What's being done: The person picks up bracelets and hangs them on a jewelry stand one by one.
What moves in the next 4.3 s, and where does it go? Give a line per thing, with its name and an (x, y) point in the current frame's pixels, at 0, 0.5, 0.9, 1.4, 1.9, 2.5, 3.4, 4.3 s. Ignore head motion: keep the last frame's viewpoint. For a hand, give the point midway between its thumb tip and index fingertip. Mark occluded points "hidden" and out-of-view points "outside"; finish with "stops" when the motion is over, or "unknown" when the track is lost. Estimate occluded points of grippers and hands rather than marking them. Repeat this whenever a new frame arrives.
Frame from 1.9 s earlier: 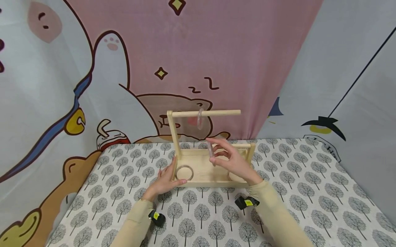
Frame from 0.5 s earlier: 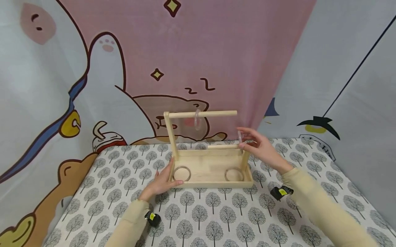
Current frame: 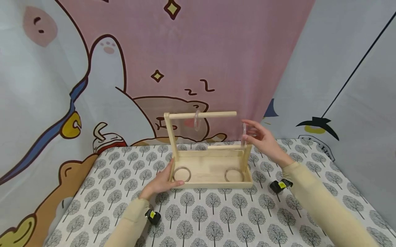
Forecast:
translucent pale pink bracelet: (244, 134) (241, 125) (238, 118) (232, 117) (224, 118) (219, 116) (213, 118) (212, 117)
right hand: (248, 128) (245, 118) (241, 113) (236, 112) (227, 115) (222, 114) (216, 116) (235, 116)

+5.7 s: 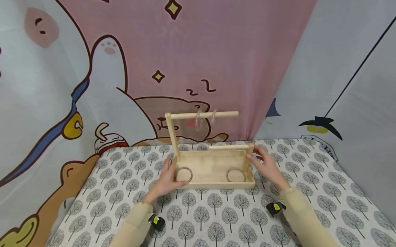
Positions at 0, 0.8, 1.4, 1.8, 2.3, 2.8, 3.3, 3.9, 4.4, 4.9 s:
translucent mauve bracelet: (236, 176) (236, 176) (236, 176) (236, 176) (235, 176) (226, 174) (221, 173) (220, 173) (215, 172) (203, 169)
left hand: (186, 169) (218, 171) (235, 172) (241, 174) (239, 176) (227, 170) (223, 176) (225, 174) (222, 172) (212, 169)
right hand: (254, 151) (251, 162) (250, 167) stops

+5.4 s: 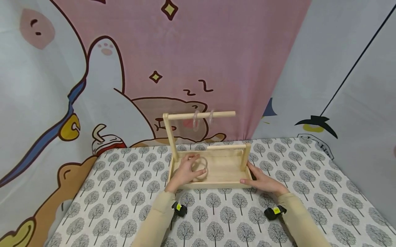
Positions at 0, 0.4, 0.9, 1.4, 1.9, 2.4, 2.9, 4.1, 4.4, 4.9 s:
translucent mauve bracelet: (200, 167) (197, 166) (193, 163) (193, 162) (199, 158) (204, 155) (209, 151) (223, 147) (224, 146) (230, 145)
left hand: (207, 163) (203, 162) (198, 160) (197, 160) (204, 157) (207, 154) (214, 151) (228, 145) (229, 145) (235, 145)

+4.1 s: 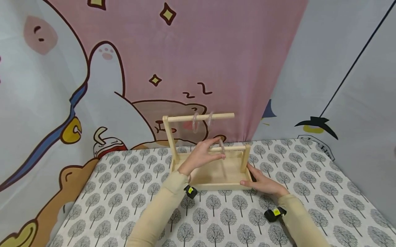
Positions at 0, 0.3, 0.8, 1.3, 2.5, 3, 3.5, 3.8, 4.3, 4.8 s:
translucent mauve bracelet: (222, 148) (223, 148) (230, 147) (234, 150) stops
left hand: (228, 147) (229, 147) (235, 147) (238, 150) (230, 147) (219, 150) (208, 156) (203, 161) (200, 167) (200, 168)

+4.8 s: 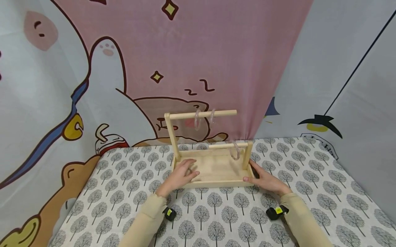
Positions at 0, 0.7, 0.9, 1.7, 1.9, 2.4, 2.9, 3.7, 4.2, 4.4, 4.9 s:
translucent mauve bracelet: (186, 173) (189, 174) (190, 174) (194, 172) (195, 171) (196, 170) (198, 167) (199, 161) (202, 159) (203, 157) (206, 154)
left hand: (202, 166) (202, 165) (200, 168) (205, 170) (205, 170) (205, 170) (206, 164) (206, 160) (207, 158) (208, 157) (210, 154)

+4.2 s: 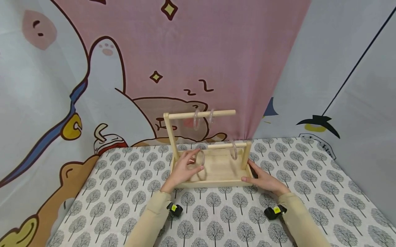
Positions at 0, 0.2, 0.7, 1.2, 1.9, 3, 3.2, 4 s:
translucent mauve bracelet: (200, 158) (202, 157) (205, 154) (209, 151) (217, 149) (222, 150) stops
left hand: (206, 158) (206, 157) (209, 154) (214, 151) (222, 148) (227, 148) (227, 148) (214, 151)

